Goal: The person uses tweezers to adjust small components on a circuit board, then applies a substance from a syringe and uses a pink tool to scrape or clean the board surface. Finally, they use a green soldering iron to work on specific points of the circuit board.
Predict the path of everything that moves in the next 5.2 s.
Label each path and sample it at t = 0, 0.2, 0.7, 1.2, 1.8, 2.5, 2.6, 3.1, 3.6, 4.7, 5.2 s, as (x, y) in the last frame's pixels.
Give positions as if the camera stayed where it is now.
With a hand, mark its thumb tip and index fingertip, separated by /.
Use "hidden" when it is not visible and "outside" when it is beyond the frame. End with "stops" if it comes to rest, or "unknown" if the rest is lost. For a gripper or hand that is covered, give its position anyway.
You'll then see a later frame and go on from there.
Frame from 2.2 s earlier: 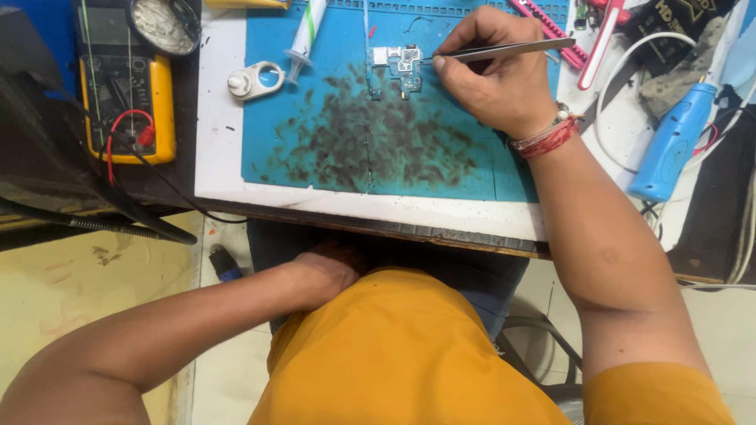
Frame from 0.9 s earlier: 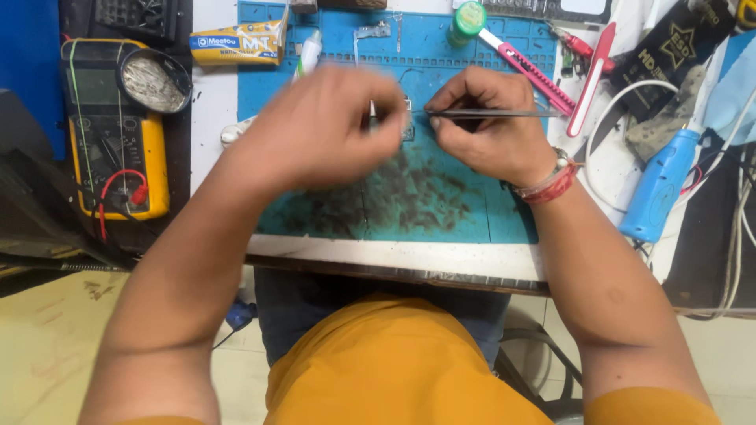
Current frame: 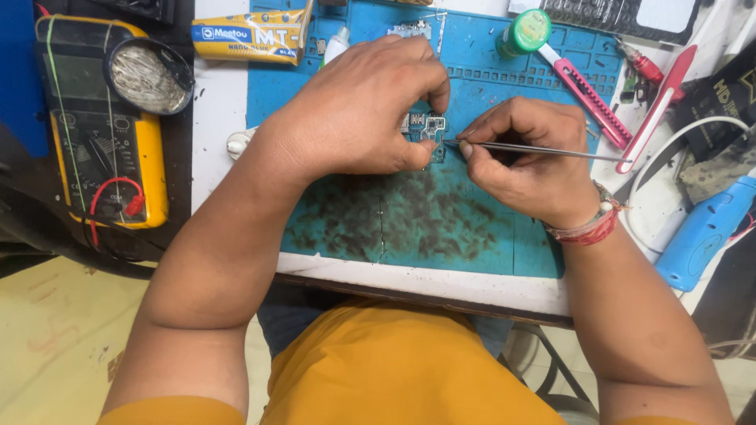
metal tweezers: (534, 150) (534, 152) (537, 152) (540, 152) (539, 153) (537, 153) (537, 152) (542, 152) (548, 146) (588, 127) (606, 130)
phone circuit board: (428, 128) (429, 128) (427, 128) (428, 128) (428, 129) (427, 129) (428, 129) (427, 131) (426, 126) (435, 145) (445, 136)
left hand: (424, 153)/(429, 107) (423, 153)/(427, 109) (419, 157)/(428, 108) (419, 157)/(427, 108) (419, 157)/(428, 108) (420, 157)/(428, 108) (419, 159)/(428, 109) (422, 159)/(427, 112) (420, 145)/(399, 109) (416, 173)/(437, 96) (427, 157)/(443, 94)
right hand: (467, 147)/(479, 140) (467, 151)/(477, 144) (471, 151)/(476, 145) (472, 148)/(478, 143) (471, 148)/(478, 143) (468, 147)/(479, 143) (470, 147)/(479, 142) (471, 142)/(484, 138) (477, 124)/(494, 128) (526, 88)/(534, 85) (551, 88)/(549, 98)

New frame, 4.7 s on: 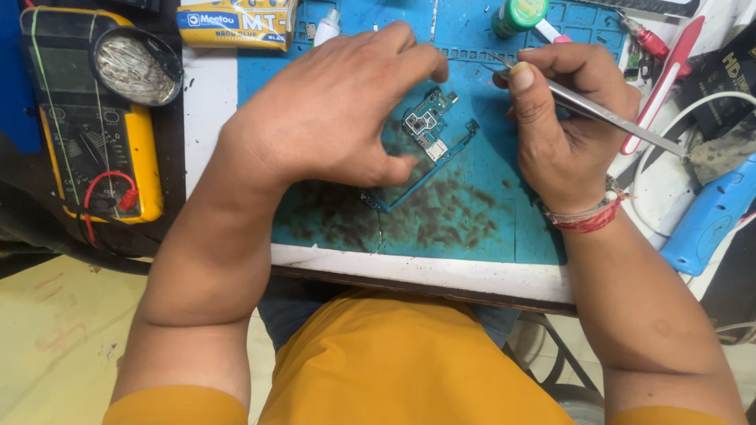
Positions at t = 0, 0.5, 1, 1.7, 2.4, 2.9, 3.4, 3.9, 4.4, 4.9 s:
metal tweezers: (587, 107) (606, 110) (592, 112) (521, 138) (516, 139) stops
left hand: (409, 160)/(429, 78) (420, 144)/(435, 76) (435, 143)/(420, 75) (407, 140)/(409, 74) (411, 145)/(404, 75) stops
right hand: (521, 67)/(531, 64) (547, 67)/(546, 78) (524, 81)/(532, 87) (452, 130)/(459, 121) (450, 129)/(458, 124) (452, 127)/(459, 116) stops

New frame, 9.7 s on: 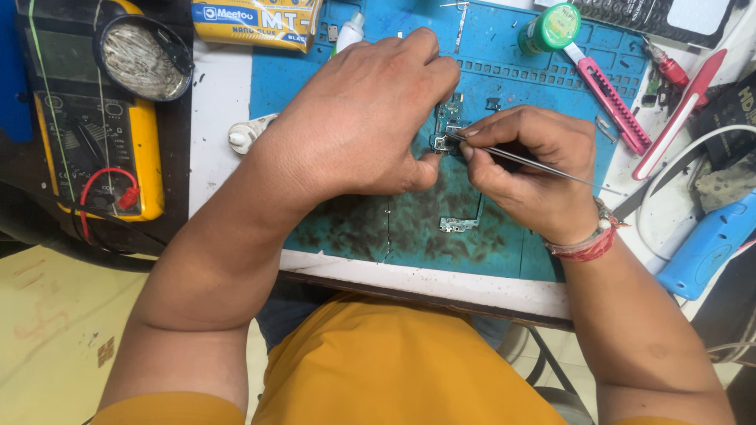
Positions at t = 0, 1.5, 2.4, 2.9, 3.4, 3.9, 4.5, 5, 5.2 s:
metal tweezers: (535, 163) (536, 163) (547, 154) (551, 144) (545, 149) stops
right hand: (469, 151)/(477, 141) (467, 150)/(475, 139) (475, 139)/(486, 122) (481, 142)/(480, 125) (478, 145)/(481, 136) (478, 145)/(482, 138) (479, 141)/(482, 135) (481, 141)/(484, 134) (482, 151)/(482, 141)

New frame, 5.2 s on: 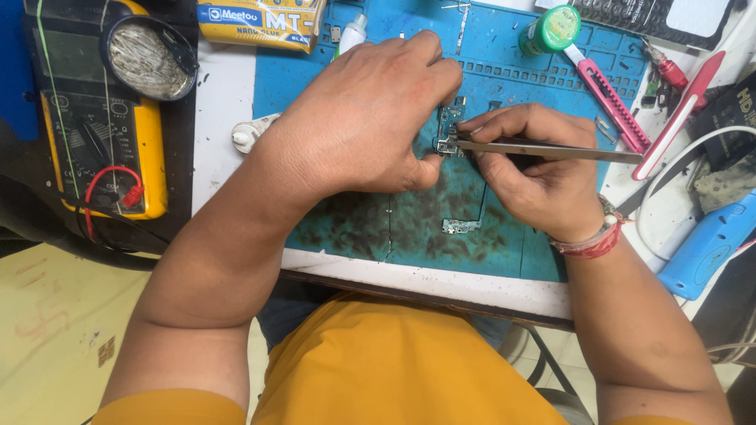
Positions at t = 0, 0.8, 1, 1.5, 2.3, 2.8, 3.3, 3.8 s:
right hand: (484, 149)/(484, 138) (499, 117)/(504, 113) (489, 122)/(500, 106) (486, 124)/(498, 117) (474, 137)/(489, 131) (473, 138)/(488, 129) (474, 140)/(487, 134) (473, 142)/(487, 135)

